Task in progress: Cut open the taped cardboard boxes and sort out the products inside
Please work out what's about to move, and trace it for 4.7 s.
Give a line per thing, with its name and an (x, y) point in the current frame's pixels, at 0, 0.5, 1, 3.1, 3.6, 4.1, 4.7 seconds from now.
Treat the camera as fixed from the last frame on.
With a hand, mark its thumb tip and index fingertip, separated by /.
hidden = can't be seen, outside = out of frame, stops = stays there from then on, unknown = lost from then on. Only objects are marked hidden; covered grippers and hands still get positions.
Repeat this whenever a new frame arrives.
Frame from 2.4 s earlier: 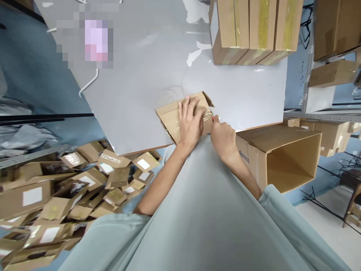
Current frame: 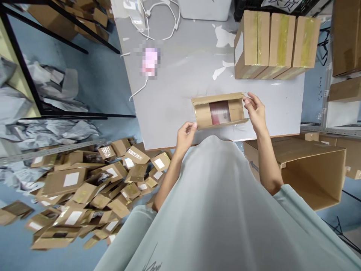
taped brown cardboard box with white lining: (219, 111) (218, 113) (222, 115) (223, 117) (215, 124) (225, 119) (216, 123)
white and pink book: (220, 112) (219, 114) (219, 114) (220, 120) (214, 123) (215, 118) (216, 117)
left hand: (197, 124)/(196, 128) (217, 140)/(219, 129) (213, 135)/(211, 126) (220, 123)/(216, 119) unknown
right hand: (245, 97)/(244, 92) (216, 107)/(220, 89) (248, 112)/(250, 100) (224, 125)/(227, 120) (222, 127)/(224, 122) (216, 121)/(214, 119) (221, 121)/(220, 122)

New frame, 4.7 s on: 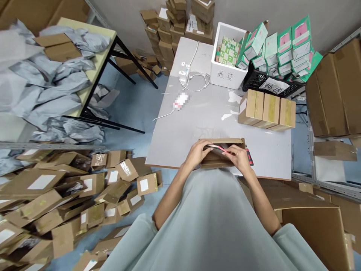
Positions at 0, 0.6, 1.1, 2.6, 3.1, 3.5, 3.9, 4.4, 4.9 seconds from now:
white and pink book: (219, 148) (223, 144) (247, 103) (206, 101) (204, 90) (203, 84) (217, 97) (199, 96) (198, 99)
left hand: (211, 149)/(214, 145) (210, 145)/(211, 134) (216, 114)/(217, 112) (178, 107)/(187, 107) (183, 109)/(190, 112) (195, 118)/(202, 116) (198, 127)/(198, 96) (167, 112)/(183, 110) (187, 123)/(199, 114)
right hand: (223, 152)/(222, 152) (237, 143)/(236, 143) (282, 99)/(271, 102) (220, 119)/(226, 117) (222, 115)/(236, 107) (166, 110)/(191, 94) (230, 117)/(234, 109) (222, 119)/(226, 107) (179, 118)/(200, 101)

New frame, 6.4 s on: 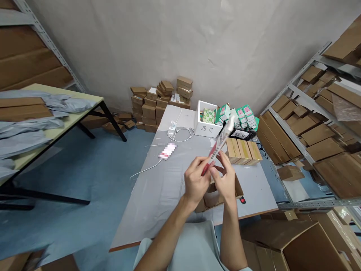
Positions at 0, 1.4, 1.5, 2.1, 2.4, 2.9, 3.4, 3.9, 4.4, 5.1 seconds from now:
white and pink book: (218, 145) (220, 151) (218, 156) (209, 154) (207, 169) (206, 164) (208, 155) (197, 188) (198, 148) (207, 114)
left hand: (212, 163)/(216, 159) (214, 170)/(218, 162) (198, 159)/(200, 159) (193, 163)/(188, 159) (194, 164)/(186, 164) (184, 157)/(190, 151) (188, 150)/(189, 158) (189, 188)/(186, 177) (194, 150)/(192, 141) (191, 180)/(186, 184)
right hand: (207, 165)/(211, 153) (224, 159)/(217, 156) (227, 161)/(219, 157) (220, 166)/(215, 160) (218, 170)/(218, 163) (225, 161)/(220, 157) (224, 158)/(221, 168) (213, 189)/(219, 176) (215, 152)/(214, 146) (237, 172)/(235, 173)

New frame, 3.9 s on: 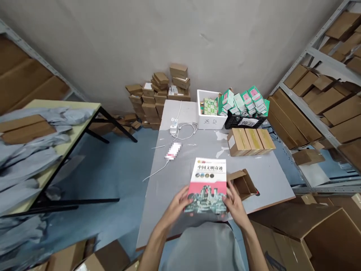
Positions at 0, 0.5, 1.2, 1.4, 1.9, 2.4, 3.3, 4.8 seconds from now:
taped brown cardboard box with white lining: (240, 185) (240, 185) (240, 185) (237, 185) (235, 193) (210, 260) hidden hidden
white and pink book: (208, 186) (204, 144) (208, 105) stops
left hand: (197, 196)/(194, 179) (198, 152)/(194, 141) (200, 181)/(196, 184) (205, 201)/(202, 207) (208, 205)/(207, 202) outside unknown
right hand: (223, 195)/(228, 176) (222, 152)/(220, 142) (248, 167)/(246, 167) (253, 185)/(252, 188) (244, 190)/(241, 191) (219, 215)/(216, 215) outside (266, 157)/(267, 153)

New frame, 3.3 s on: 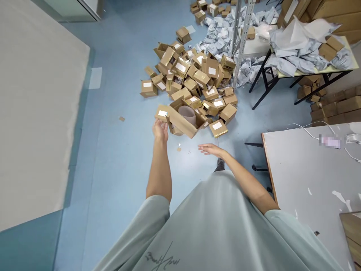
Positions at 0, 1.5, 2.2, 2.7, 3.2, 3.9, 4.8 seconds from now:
yellow-taped cardboard box with white label: outside outside outside outside (350, 250) (324, 179) (314, 180)
left hand: (160, 119)/(161, 117) (358, 265)/(346, 253) outside/(346, 262) (356, 264)/(346, 252) (338, 209)/(335, 202) (320, 152)/(321, 150) (314, 152)/(309, 151)
right hand: (199, 148)/(196, 147) outside outside outside (328, 252)/(347, 267) (310, 169)/(323, 169) (329, 198)/(327, 208)

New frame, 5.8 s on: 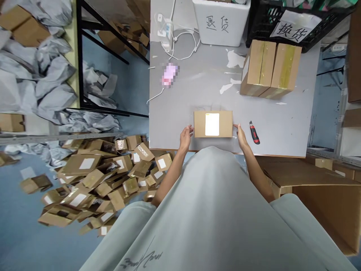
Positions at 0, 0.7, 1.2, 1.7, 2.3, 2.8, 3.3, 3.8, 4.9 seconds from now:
yellow-taped cardboard box with white label: (213, 124) (214, 121) (215, 126) (215, 128) (214, 125) (214, 127) (216, 127) (216, 131) (208, 127)
left hand: (188, 125)/(192, 125) (186, 126)/(193, 127) (184, 121)/(194, 122) (190, 129)/(196, 131) (184, 120)/(196, 123) (188, 123)/(195, 126) (196, 123)/(197, 121) stops
right hand: (239, 123)/(232, 124) (239, 128)/(231, 130) (244, 123)/(233, 123) (240, 129)/(234, 131) (241, 122)/(232, 123) (242, 125)/(233, 126) unknown

